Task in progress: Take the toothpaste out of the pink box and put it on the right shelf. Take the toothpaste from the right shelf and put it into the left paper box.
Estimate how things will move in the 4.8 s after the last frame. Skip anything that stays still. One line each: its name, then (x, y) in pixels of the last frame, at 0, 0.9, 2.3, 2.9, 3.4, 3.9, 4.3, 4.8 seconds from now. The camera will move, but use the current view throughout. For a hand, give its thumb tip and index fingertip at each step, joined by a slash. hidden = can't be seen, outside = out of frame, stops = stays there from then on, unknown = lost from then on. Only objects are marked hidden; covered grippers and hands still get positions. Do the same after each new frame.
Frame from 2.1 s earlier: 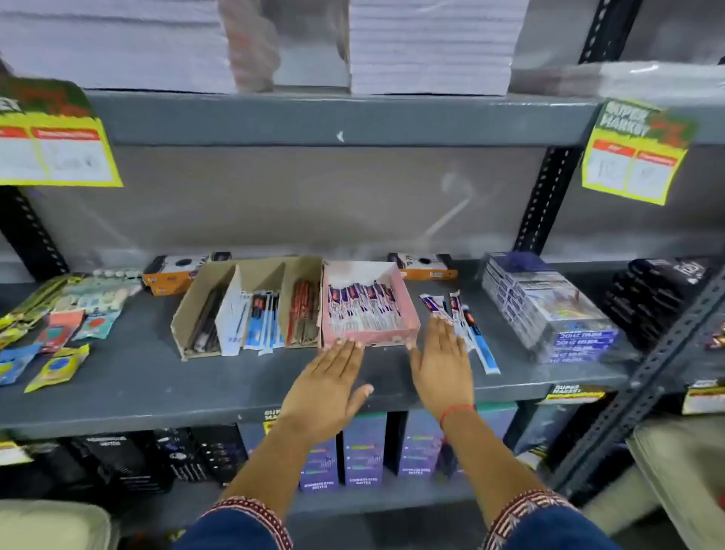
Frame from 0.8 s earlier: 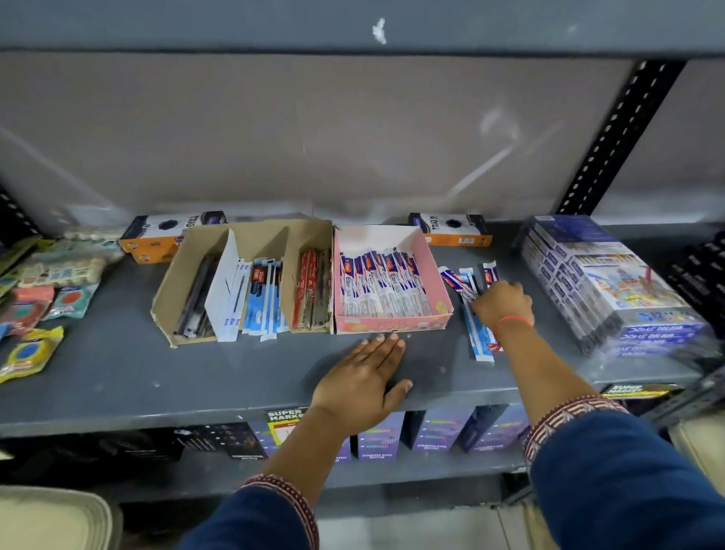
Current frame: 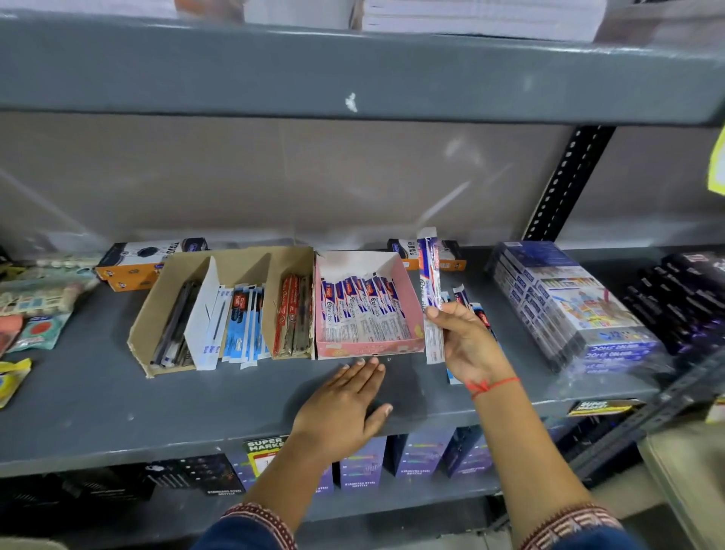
white and purple packet: (431, 296) (394, 295) hidden hidden hidden hidden hidden hidden
white and purple packet: (468, 309) (468, 309) (428, 288) (366, 309) hidden hidden hidden hidden
blue and white packet: (461, 298) (461, 298) (461, 298) (461, 298) (461, 298) (461, 298) (454, 339) (429, 292)
left hand: (390, 400)/(384, 355) (384, 399)/(381, 354) (383, 396)/(380, 354) (336, 399)/(335, 370) (335, 395)/(334, 359) stops
right hand: (423, 314)/(435, 315) (410, 291)/(404, 296) (425, 313)/(428, 312) (370, 311)/(360, 311) (446, 302)/(440, 304) (468, 348)/(467, 349) (466, 345)/(467, 347) (426, 319)/(430, 312)

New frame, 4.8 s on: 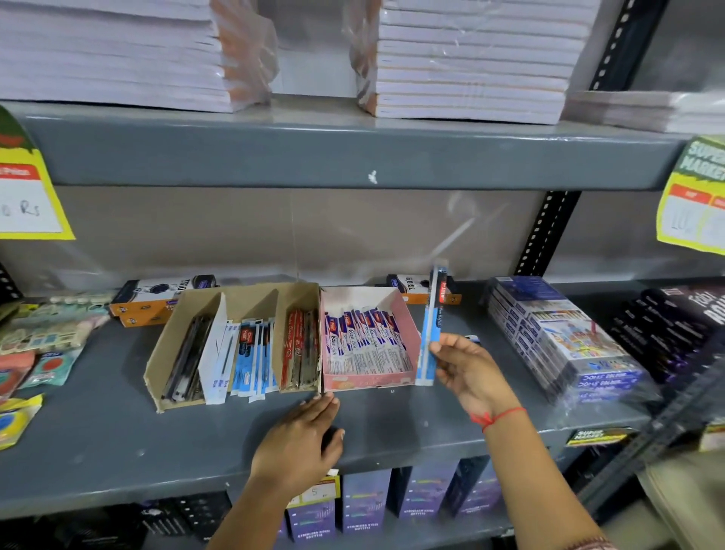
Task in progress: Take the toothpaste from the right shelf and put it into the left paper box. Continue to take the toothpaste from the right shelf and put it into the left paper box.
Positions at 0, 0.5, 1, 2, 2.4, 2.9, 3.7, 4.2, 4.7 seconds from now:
blue and white packet: (432, 325) (400, 345) (265, 361) (208, 345) (205, 349) hidden hidden hidden hidden
blue and white packet: (447, 375) (447, 375) (447, 375) (447, 375) (447, 375) (447, 375) (447, 359) (451, 344) (433, 315)
left hand: (341, 427)/(340, 392) (335, 426)/(330, 391) (234, 436)/(231, 403) (201, 466)/(199, 433) (199, 456)/(199, 432) (275, 445)/(264, 403) (365, 441)/(350, 412) (368, 462)/(359, 399) (364, 463)/(354, 397)
right hand: (427, 351)/(431, 344) (398, 361)/(405, 352) (295, 373)/(294, 367) (250, 348)/(258, 347) (250, 351)/(250, 336) (331, 336)/(333, 332) (465, 367)/(467, 356) (452, 355)/(459, 352) (431, 330)/(434, 323)

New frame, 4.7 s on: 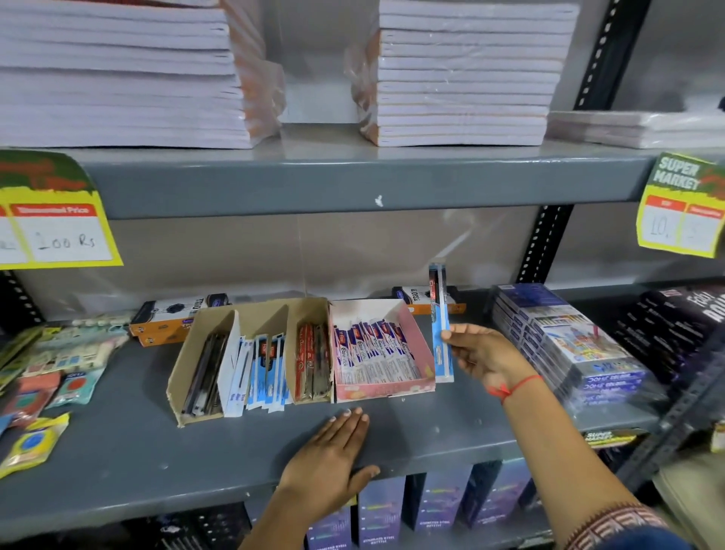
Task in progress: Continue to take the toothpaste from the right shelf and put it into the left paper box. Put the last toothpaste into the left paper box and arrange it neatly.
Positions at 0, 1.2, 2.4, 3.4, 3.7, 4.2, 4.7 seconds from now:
blue and white packet: (439, 323) (270, 356) hidden hidden hidden hidden hidden
blue and white packet: (480, 374) (480, 374) (493, 381) (392, 307) (328, 344) (251, 364) (263, 362)
left hand: (379, 470)/(367, 406) (234, 476)/(235, 449) (363, 447)/(358, 403) (362, 455)/(353, 421) (310, 461)/(307, 428) (179, 440)/(191, 451) (184, 461)/(192, 453)
right hand: (438, 338)/(441, 331) (271, 361)/(277, 354) (499, 383)/(517, 374) (380, 326)/(391, 322) (325, 354)/(323, 346) (256, 366)/(259, 349) (271, 360)/(279, 354)

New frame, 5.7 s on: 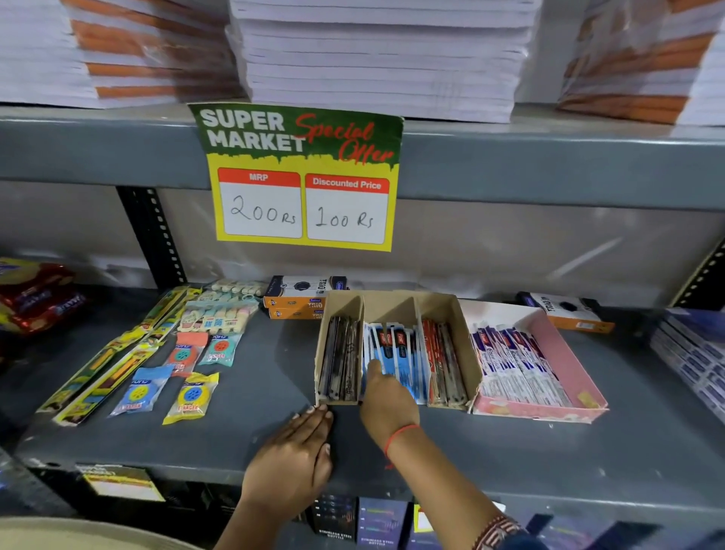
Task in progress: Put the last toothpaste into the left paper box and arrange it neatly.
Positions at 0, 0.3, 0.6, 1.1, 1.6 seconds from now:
right hand: (384, 395)/(373, 370) (388, 401)/(378, 384) (391, 409)/(387, 395) (387, 419)/(376, 398) (392, 433)/(377, 404)

